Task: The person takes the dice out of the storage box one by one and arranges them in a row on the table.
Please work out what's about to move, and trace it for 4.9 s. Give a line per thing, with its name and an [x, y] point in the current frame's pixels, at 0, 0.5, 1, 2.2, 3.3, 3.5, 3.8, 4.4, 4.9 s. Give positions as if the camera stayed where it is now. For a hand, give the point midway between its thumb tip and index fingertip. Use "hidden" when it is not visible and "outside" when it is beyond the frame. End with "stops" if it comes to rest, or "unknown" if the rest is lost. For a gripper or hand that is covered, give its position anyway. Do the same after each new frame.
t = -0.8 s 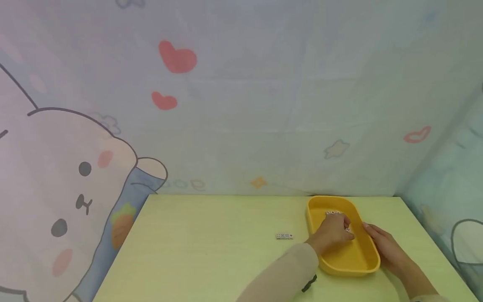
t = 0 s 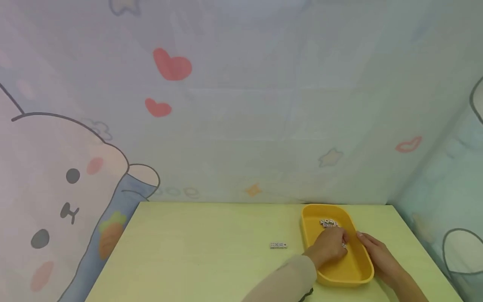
small white die: [345, 245] [344, 241] [317, 226] [266, 242] [268, 245] hidden hidden hidden hidden
left hand: [338, 240] [339, 237] [314, 222] [263, 238] [269, 238] [275, 233] [290, 224] [320, 222] [328, 231]

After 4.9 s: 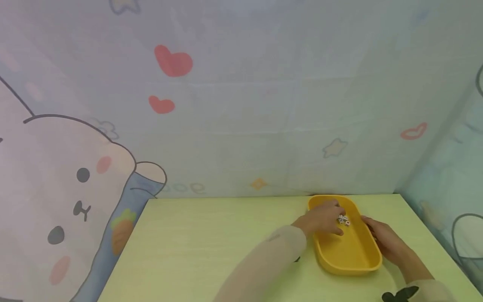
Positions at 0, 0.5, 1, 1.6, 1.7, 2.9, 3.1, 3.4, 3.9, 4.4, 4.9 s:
small white die: hidden hidden hidden [341, 231] [341, 231] [347, 225] [348, 222] [330, 221] [285, 222] [270, 233] [272, 236]
left hand: [336, 220] [333, 222] [333, 224] [332, 228] [332, 228] [339, 223] [340, 221] [324, 220] [283, 221] [267, 229] [269, 232]

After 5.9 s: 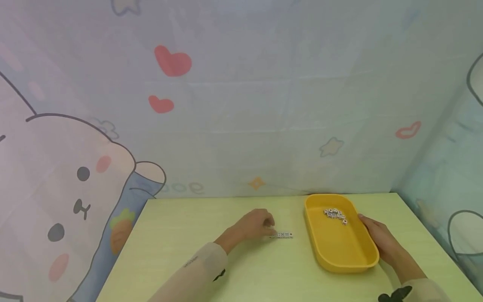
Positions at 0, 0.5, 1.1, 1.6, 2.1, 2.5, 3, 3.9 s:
small white die: hidden hidden hidden hidden [345, 222] [344, 223] [348, 230] [358, 228]
left hand: [272, 225] [298, 213] [321, 210] [338, 212] [340, 217] [341, 219] [342, 227] [349, 225]

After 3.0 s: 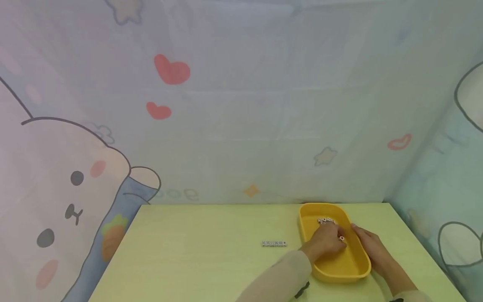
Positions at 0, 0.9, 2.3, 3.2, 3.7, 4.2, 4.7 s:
small white die: [342, 238] [352, 236] [273, 233] [260, 242] stops
left hand: [336, 235] [343, 233] [270, 230] [256, 237] [257, 240] [273, 223] [297, 215]

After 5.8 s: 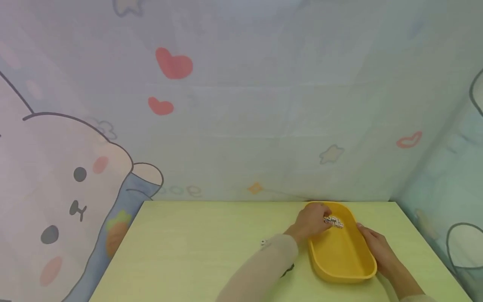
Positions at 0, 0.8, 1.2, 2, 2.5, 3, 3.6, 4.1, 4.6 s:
small white die: hidden hidden hidden [329, 218] [311, 217] [270, 222] [258, 239] [259, 240] hidden
left hand: [324, 216] [321, 217] [316, 219] [322, 213] [307, 214] [270, 219] [256, 232] [258, 236] [275, 223]

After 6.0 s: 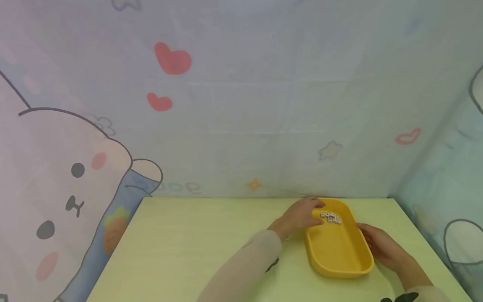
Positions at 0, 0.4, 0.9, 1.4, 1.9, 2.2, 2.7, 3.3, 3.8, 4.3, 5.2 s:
small white die: hidden hidden hidden hidden hidden [332, 217] [311, 214] [264, 223] [254, 237] [254, 238] hidden
left hand: [317, 210] [321, 213] [322, 218] [316, 219] [319, 218] [326, 213] [307, 211] [263, 220] [252, 231] [253, 234] [270, 224]

